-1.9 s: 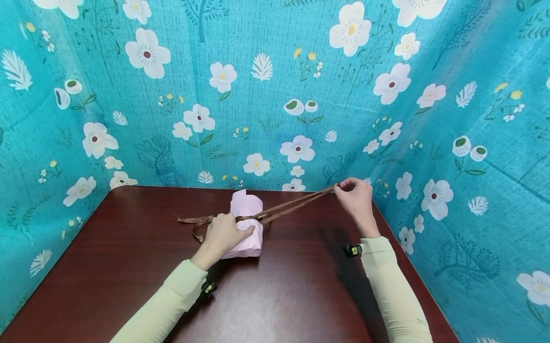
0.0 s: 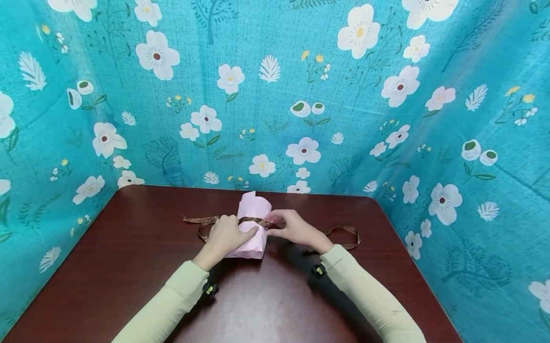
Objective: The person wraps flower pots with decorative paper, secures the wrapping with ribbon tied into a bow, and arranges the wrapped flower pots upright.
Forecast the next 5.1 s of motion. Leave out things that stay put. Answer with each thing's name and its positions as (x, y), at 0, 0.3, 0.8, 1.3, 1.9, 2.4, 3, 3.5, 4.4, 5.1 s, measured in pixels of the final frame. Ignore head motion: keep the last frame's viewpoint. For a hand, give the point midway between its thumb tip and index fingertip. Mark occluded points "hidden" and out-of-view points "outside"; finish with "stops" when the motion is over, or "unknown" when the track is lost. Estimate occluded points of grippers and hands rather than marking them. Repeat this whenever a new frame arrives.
left hand: (251, 233) (243, 231) (237, 228) (231, 222) (223, 222) (225, 225) (233, 210) (234, 200) (241, 192) (244, 191)
right hand: (272, 226) (266, 225) (267, 222) (272, 225) (279, 230) stops

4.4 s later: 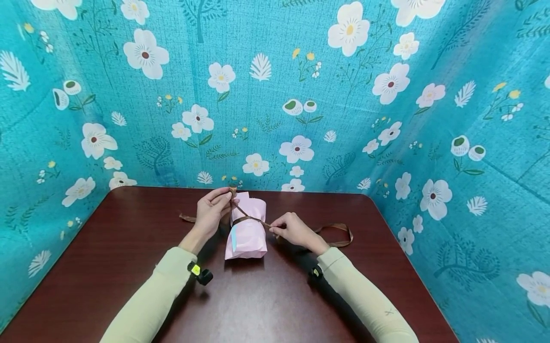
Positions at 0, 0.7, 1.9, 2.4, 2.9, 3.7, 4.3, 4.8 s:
left hand: (234, 191) (237, 191) (251, 207) (258, 214) (256, 217) (251, 208) stops
right hand: (275, 232) (273, 232) (276, 223) (271, 210) (255, 207) (253, 222) (262, 212) (255, 219)

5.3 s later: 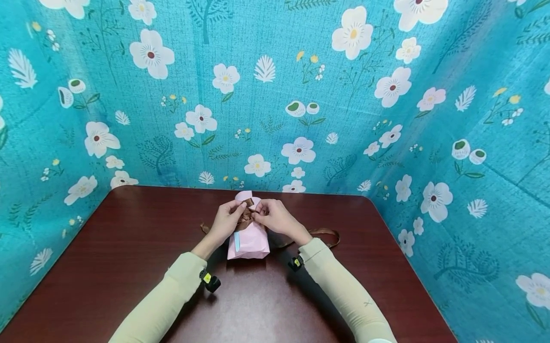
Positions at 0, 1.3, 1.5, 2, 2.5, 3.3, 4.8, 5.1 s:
left hand: (251, 207) (248, 203) (250, 204) (252, 205) (249, 204) (238, 200) (230, 192) (223, 193)
right hand: (259, 217) (260, 217) (261, 216) (257, 206) (256, 208) (269, 210) (272, 207) (277, 206)

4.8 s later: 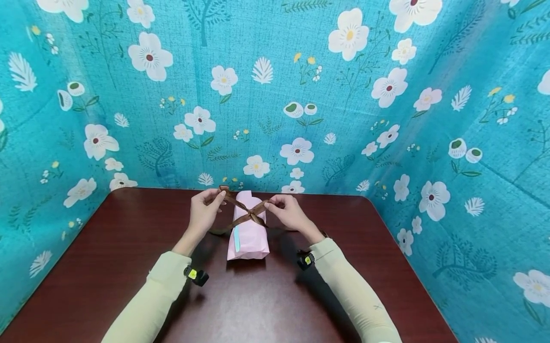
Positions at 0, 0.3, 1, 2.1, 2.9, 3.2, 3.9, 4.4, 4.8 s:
flower pot wrapped in pink paper: (248, 227) (248, 227) (248, 227) (248, 227) (246, 227) (245, 226) (250, 219) (260, 207) (264, 211)
brown satin ribbon: (251, 214) (250, 214) (249, 219) (249, 218) (248, 217) (247, 216) (251, 214) (259, 216) (262, 226)
left hand: (228, 192) (222, 194) (208, 210) (204, 216) (236, 219) (241, 222) (243, 214) (255, 204) (259, 213)
right hand: (271, 207) (276, 206) (284, 225) (282, 224) (260, 224) (255, 225) (258, 220) (266, 211) (269, 220)

